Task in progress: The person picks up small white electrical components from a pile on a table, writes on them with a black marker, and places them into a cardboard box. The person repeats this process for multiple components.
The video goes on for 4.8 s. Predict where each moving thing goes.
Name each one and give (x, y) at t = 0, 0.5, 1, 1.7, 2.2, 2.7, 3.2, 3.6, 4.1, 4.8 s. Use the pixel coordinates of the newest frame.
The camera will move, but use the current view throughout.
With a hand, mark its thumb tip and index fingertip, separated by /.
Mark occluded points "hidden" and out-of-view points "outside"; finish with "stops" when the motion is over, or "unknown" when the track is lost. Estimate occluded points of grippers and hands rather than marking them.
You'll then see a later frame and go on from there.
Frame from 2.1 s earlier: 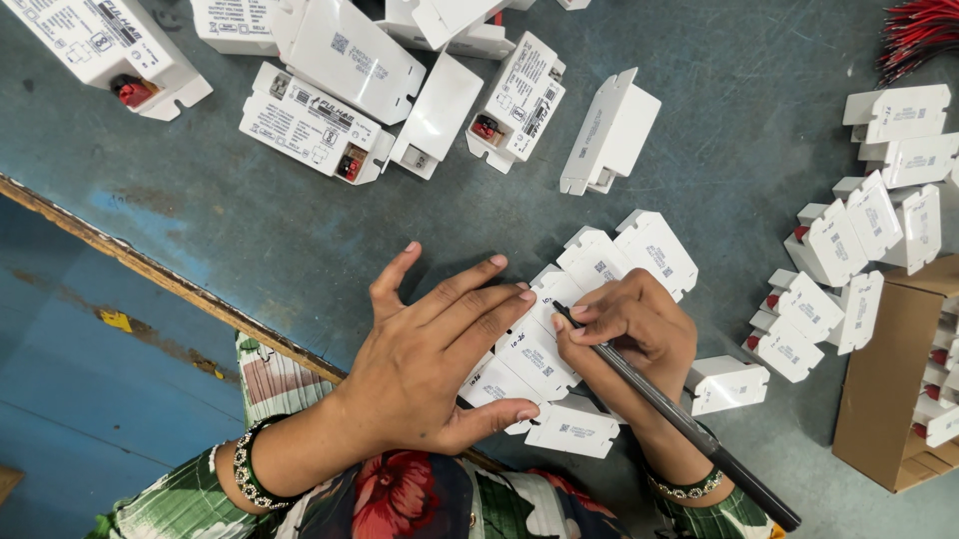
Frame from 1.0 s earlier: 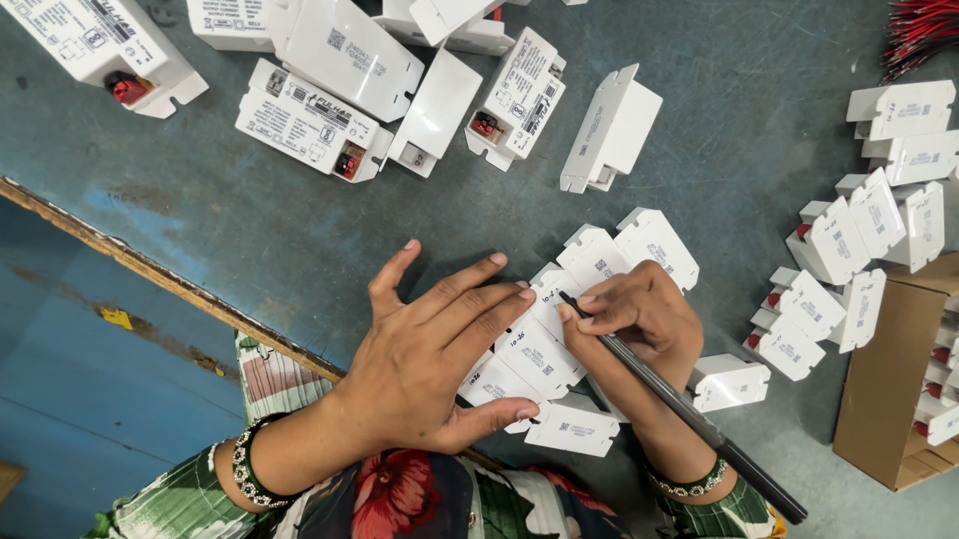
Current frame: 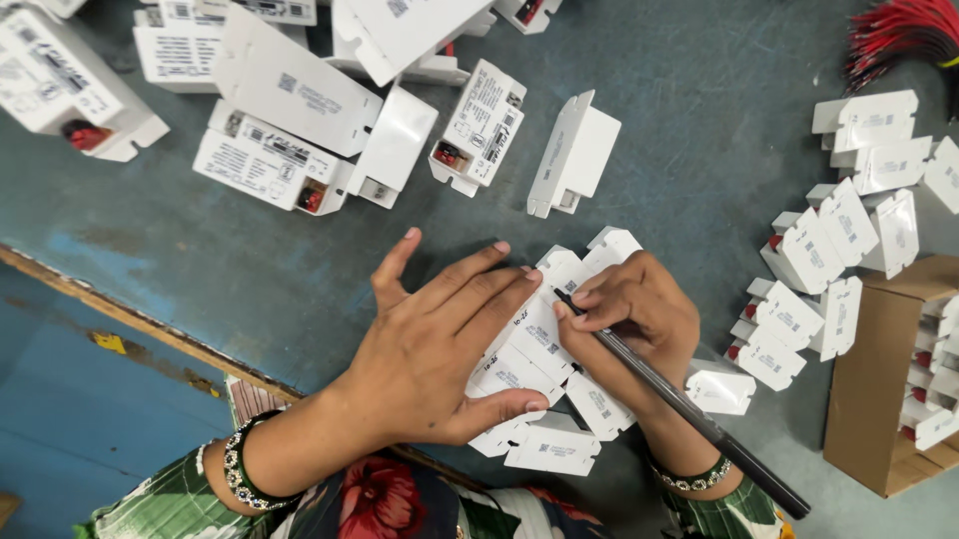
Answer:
black marker pen: (682, 403) (685, 403) (687, 402) (686, 403) (688, 397) (691, 396) (692, 397) (744, 374) (734, 376) (730, 377)
small white electrical component: (541, 338) (542, 337) (540, 336) (541, 336) (541, 337) (541, 337) (542, 337) (547, 348) (560, 346) hidden
small white electrical component: (565, 284) (565, 285) (565, 286) (564, 286) (564, 287) (564, 287) (563, 288) (576, 313) stops
right hand: (558, 314)/(587, 325) (558, 317)/(587, 325) (561, 315)/(587, 323) (563, 315)/(589, 323) (567, 305)/(593, 316) (570, 304)/(595, 318) (570, 308)/(595, 319) (624, 280)/(650, 294) (602, 294)/(640, 308) (612, 284)/(644, 300)

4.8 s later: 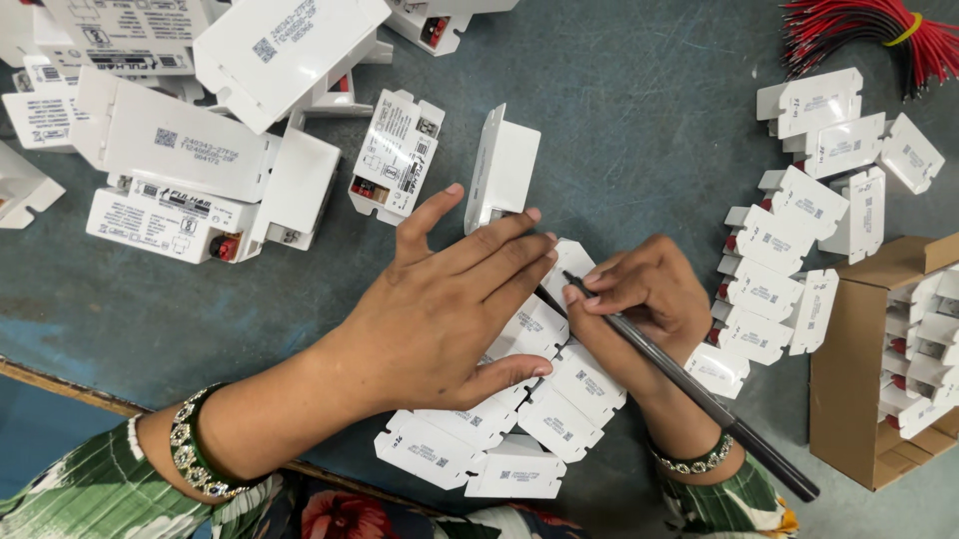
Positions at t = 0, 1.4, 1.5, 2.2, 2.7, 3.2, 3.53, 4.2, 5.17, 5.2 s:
black marker pen: (689, 385) (690, 388) (692, 388) (694, 386) (692, 383) (700, 380) (697, 383) (739, 425) (730, 500) (734, 500)
small white electrical component: (427, 451) (427, 451) (427, 451) (427, 451) (427, 451) (427, 451) (427, 451) (427, 451) (716, 199) (718, 201)
small white electrical component: (466, 419) (466, 419) (466, 419) (466, 419) (466, 419) (466, 419) (466, 419) (466, 419) (746, 145) (747, 144)
small white electrical component: hidden hidden hidden hidden hidden hidden hidden (488, 371) (776, 96) (776, 95)
small white electrical component: (530, 328) (530, 328) (530, 328) (533, 327) (533, 327) (532, 327) (532, 328) (519, 321) (805, 47) (804, 44)
small white electrical component: (572, 275) (572, 276) (572, 276) (573, 275) (573, 275) (573, 275) (573, 276) (575, 281) (704, 297) (707, 294)
left hand: (553, 369)/(542, 255) (555, 371)/(540, 262) (555, 371)/(540, 262) (554, 373)/(542, 261) (552, 373)/(542, 263) (553, 374)/(541, 263) (554, 374)/(542, 262) (411, 504)/(464, 356) (656, 271)/(717, 223) (653, 282)/(706, 231)
right hand: (568, 295)/(599, 310) (567, 297)/(595, 313) (569, 295)/(596, 310) (572, 296)/(601, 310) (573, 294)/(600, 310) (579, 290)/(606, 305) (578, 292)/(603, 306) (670, 340)/(681, 334) (712, 419)/(710, 411) (716, 420)/(713, 412)

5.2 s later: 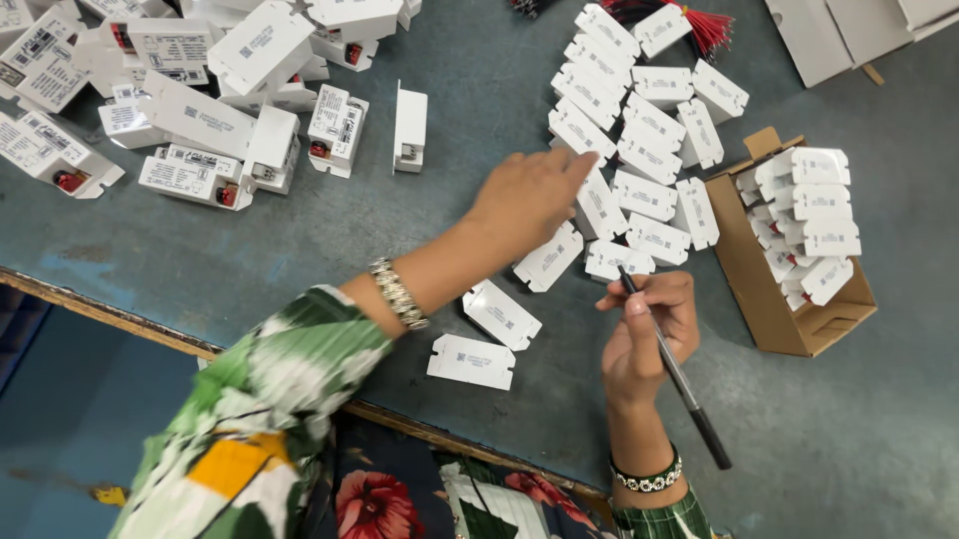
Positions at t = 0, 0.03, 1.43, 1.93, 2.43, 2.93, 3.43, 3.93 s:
black marker pen: (673, 367) (676, 366) (558, 345) (559, 312) (522, 391) (525, 388) stops
small white electrical component: (470, 362) (470, 362) (453, 384) (421, 343) (414, 336) (405, 333) stops
small white electrical component: (501, 314) (501, 314) (473, 345) (440, 308) (431, 308) stops
small white electrical component: hidden hidden (483, 314) (447, 283) (439, 282) stops
small white electrical component: (548, 258) (548, 258) (478, 288) (451, 257) stops
left hand: (569, 210)/(596, 157) (569, 218)/(590, 164) (450, 426)/(440, 317) (425, 366)/(410, 285) (409, 355)/(396, 337) stops
right hand: (635, 300)/(636, 299) (638, 300)/(638, 299) (520, 295)/(501, 287) (529, 262)/(490, 233) (437, 354)/(454, 359) (437, 356)/(464, 356) stops

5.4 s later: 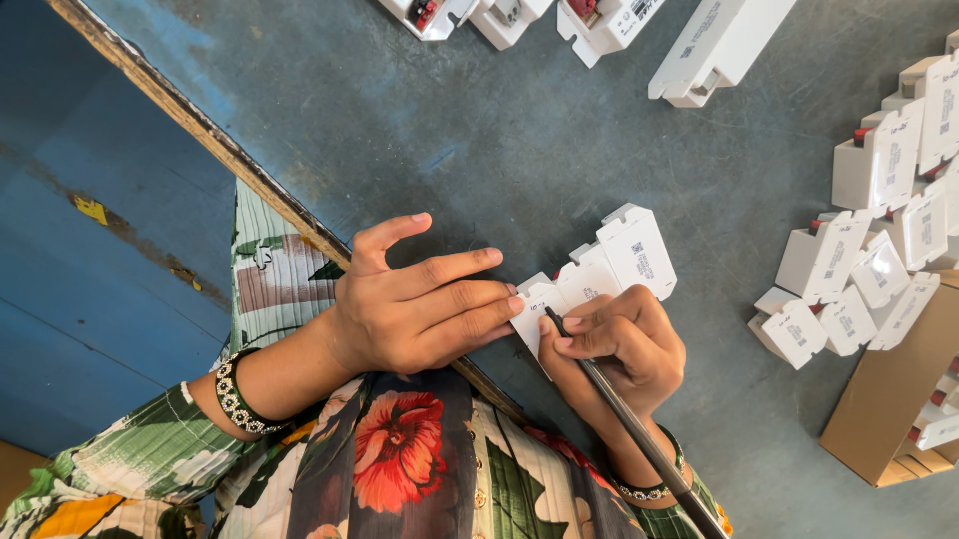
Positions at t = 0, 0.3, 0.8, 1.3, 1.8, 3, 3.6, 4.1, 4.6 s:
black marker pen: (637, 427) (636, 426) (641, 424) (653, 429) (683, 411) (670, 411) stops
small white electrical component: (536, 317) (536, 317) (538, 319) (540, 324) (546, 335) hidden (544, 335) (544, 335) hidden
left hand: (514, 321)/(518, 305) (514, 321)/(518, 305) (512, 321)/(517, 306) (516, 325)/(521, 301) (535, 368)/(561, 267) unknown
right hand: (542, 321)/(577, 347) (541, 321)/(575, 346) (545, 320)/(578, 344) (554, 323)/(587, 351) (574, 300)/(606, 326) (569, 307)/(602, 333) (574, 305)/(606, 332) stops

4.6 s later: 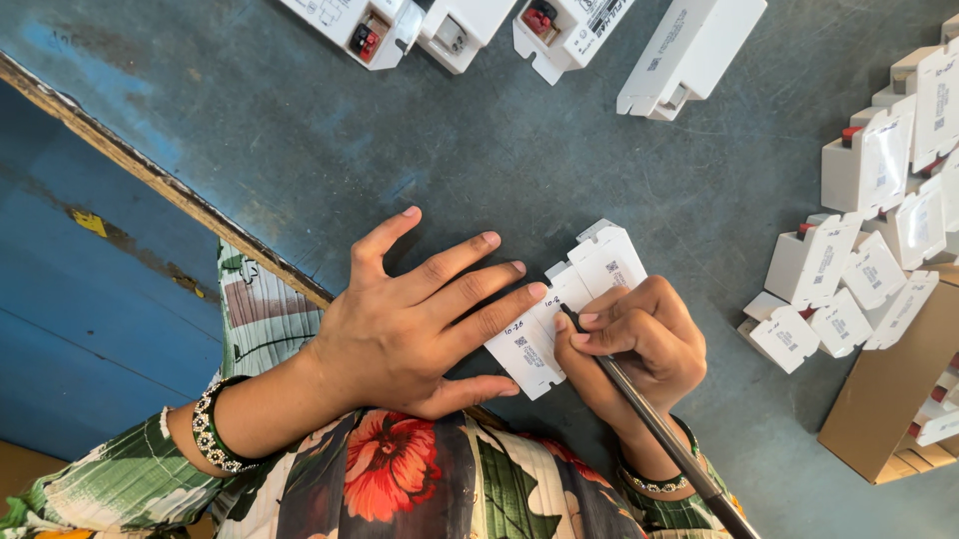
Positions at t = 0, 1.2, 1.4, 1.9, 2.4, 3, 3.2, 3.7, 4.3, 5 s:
black marker pen: (661, 427) (703, 406) (697, 404) (698, 398) (702, 400) (703, 399) (708, 397) (707, 398) (708, 397) outside
small white electrical component: hidden (559, 329) (557, 329) (559, 329) (559, 329) (559, 329) (559, 329) hidden hidden (546, 314)
small white electrical component: (575, 290) (588, 306) (588, 306) (589, 304) (588, 305) (590, 305) (590, 305) hidden hidden (587, 302)
right hand: (563, 319)/(595, 345) (595, 288)/(628, 310) (587, 291)/(621, 313) (588, 289)/(619, 308) (589, 287)/(621, 309) (596, 286)/(624, 309) (601, 283)/(629, 306) (600, 286)/(628, 309) (605, 284)/(632, 306) (687, 423)/(738, 466)

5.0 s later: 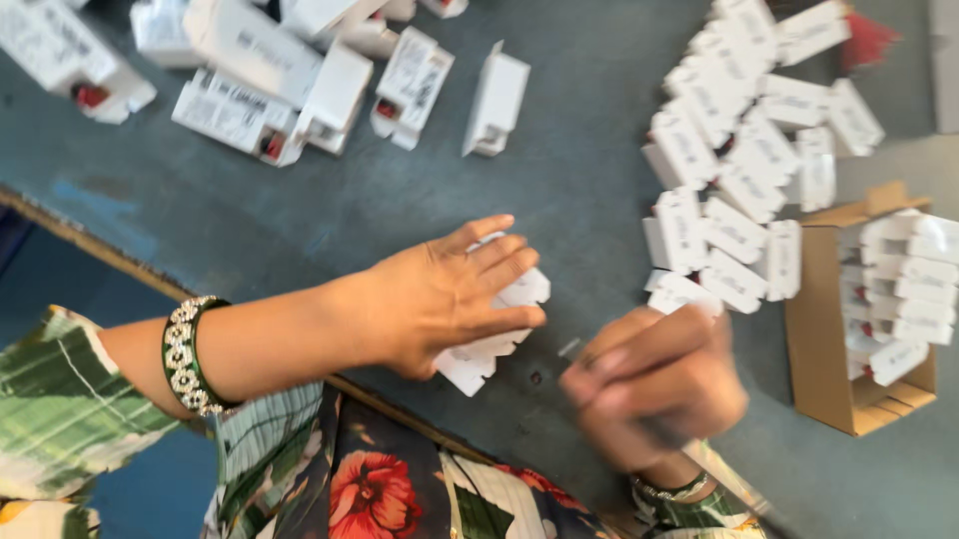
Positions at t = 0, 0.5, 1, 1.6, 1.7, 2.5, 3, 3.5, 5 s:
black marker pen: (682, 446) (663, 521) (563, 417) (600, 441) (612, 451) (565, 355) (560, 350) (514, 396) (594, 378)
small white electrical component: hidden hidden hidden (503, 193) (499, 234) (481, 279) (483, 331) (465, 363) (458, 366)
small white electrical component: hidden hidden hidden (579, 158) (576, 219) (554, 303) (540, 298) (489, 324) (484, 325)
small white electrical component: hidden hidden hidden hidden hidden (496, 225) (496, 225) (514, 223) (506, 284)
small white electrical component: hidden hidden hidden hidden hidden (515, 186) (515, 186) (528, 180) (460, 153)
small white electrical component: hidden hidden hidden (488, 46) (501, 107) (543, 158) stops
small white electrical component: hidden hidden hidden hidden hidden (570, 235) (570, 235) (570, 235) (593, 215)
left hand: (447, 351)/(556, 302) (684, 241)/(820, 130) unknown
right hand: (576, 366)/(623, 389) (579, 466)/(636, 512) (446, 389)/(478, 358) (571, 374)/(552, 349) (606, 376)/(588, 352) (525, 331)/(580, 296) (527, 324)/(564, 294) (471, 398)/(497, 334) (576, 326)/(609, 317)

